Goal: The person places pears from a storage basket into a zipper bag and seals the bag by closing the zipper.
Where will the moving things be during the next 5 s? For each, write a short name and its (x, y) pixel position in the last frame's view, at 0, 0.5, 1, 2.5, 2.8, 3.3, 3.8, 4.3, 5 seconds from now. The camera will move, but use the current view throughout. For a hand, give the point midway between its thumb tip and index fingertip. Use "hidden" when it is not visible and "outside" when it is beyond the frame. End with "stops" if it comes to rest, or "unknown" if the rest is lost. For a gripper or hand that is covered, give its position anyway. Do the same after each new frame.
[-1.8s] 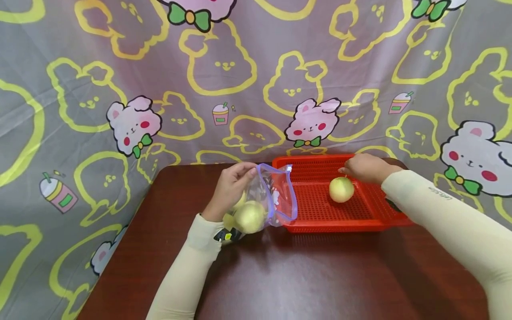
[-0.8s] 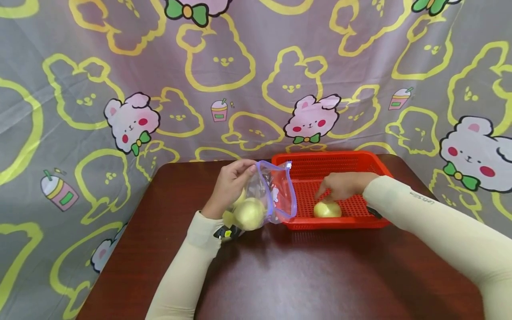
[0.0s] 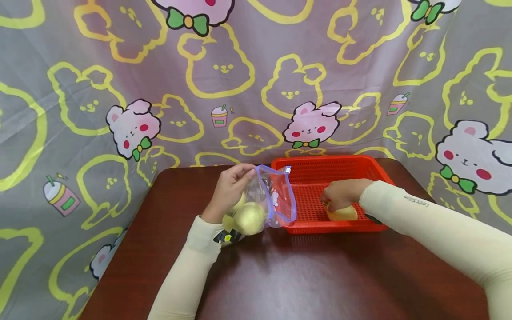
yellow pear: (342, 212) (352, 208) hidden (334, 192) (336, 189) (335, 182) (328, 178) (316, 181) (302, 180)
right hand: (330, 212) (341, 199) unknown

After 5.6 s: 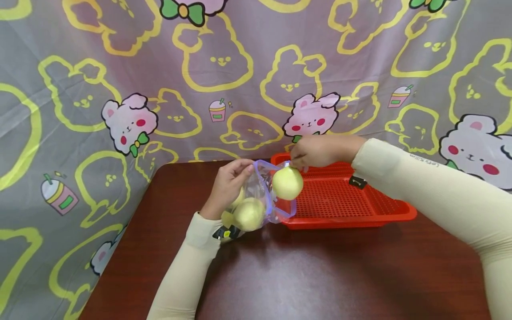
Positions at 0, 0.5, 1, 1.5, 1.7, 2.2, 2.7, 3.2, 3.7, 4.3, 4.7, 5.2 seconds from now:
yellow pear: (287, 183) (282, 188) (276, 186) (269, 192) (266, 191) (261, 189) (258, 188) (260, 184) hidden hidden hidden hidden
left hand: (254, 166) (253, 165) (253, 164) (254, 166) (254, 166) (253, 164) (254, 165) (257, 166) (267, 179) (269, 203) (280, 221) (271, 224)
right hand: (296, 169) (292, 175) (290, 179) (287, 192) (287, 196) (282, 195) (282, 197) (288, 190) (296, 167) (292, 164) (287, 170) (284, 168)

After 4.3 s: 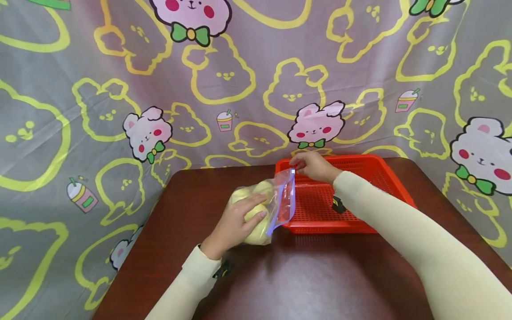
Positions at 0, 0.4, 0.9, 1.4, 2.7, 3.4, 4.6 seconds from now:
clear printed bag with purple zipper: (261, 208) (257, 209) (256, 207) (252, 206) (232, 201) (227, 194) (238, 225)
left hand: (266, 207) (276, 224) (269, 227) (249, 225) (212, 194) (188, 180) (181, 193)
right hand: (294, 170) (290, 175) (287, 174) (284, 170) (277, 166) (273, 169) (296, 192)

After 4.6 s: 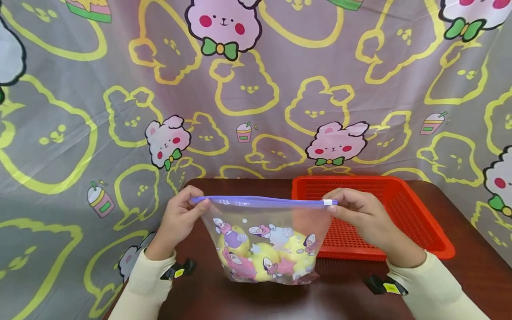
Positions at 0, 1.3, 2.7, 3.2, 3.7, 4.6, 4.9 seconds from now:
clear printed bag with purple zipper: (266, 241) (292, 244) (295, 247) stops
left hand: (205, 204) (241, 202) (349, 207) (351, 213) (348, 212) (342, 213) (340, 210)
right hand: (328, 208) (348, 213) (348, 210) (353, 212) stops

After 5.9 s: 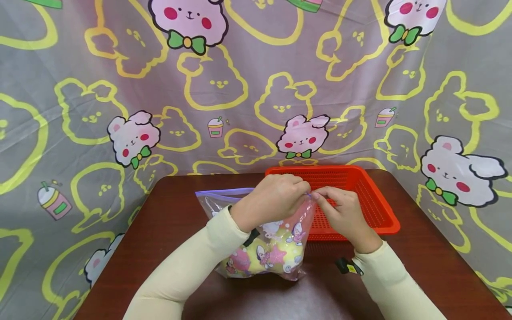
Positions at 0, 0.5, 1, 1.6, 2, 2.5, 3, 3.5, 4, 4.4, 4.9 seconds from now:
left hand: (305, 197) (298, 196) (296, 197) (298, 198) (294, 198) (289, 198) (288, 199) (291, 200) (289, 199) (286, 199) (281, 199)
right hand: (312, 199) (311, 199) (311, 199) (301, 198) (302, 200) (303, 200) (304, 200) (295, 200) stops

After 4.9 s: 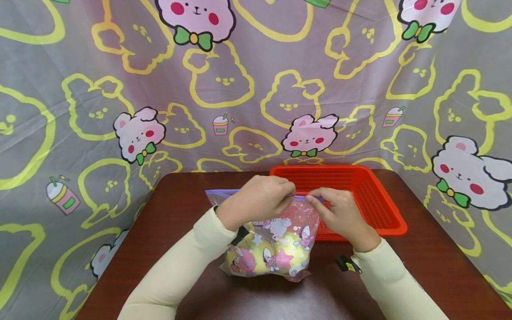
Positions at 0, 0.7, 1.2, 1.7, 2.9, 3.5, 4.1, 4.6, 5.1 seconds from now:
left hand: (289, 199) (287, 200) (285, 194) (286, 195) (277, 198) (274, 196) stops
right hand: (306, 202) (307, 201) (298, 196) (293, 198) (294, 201) (294, 201) (284, 195) stops

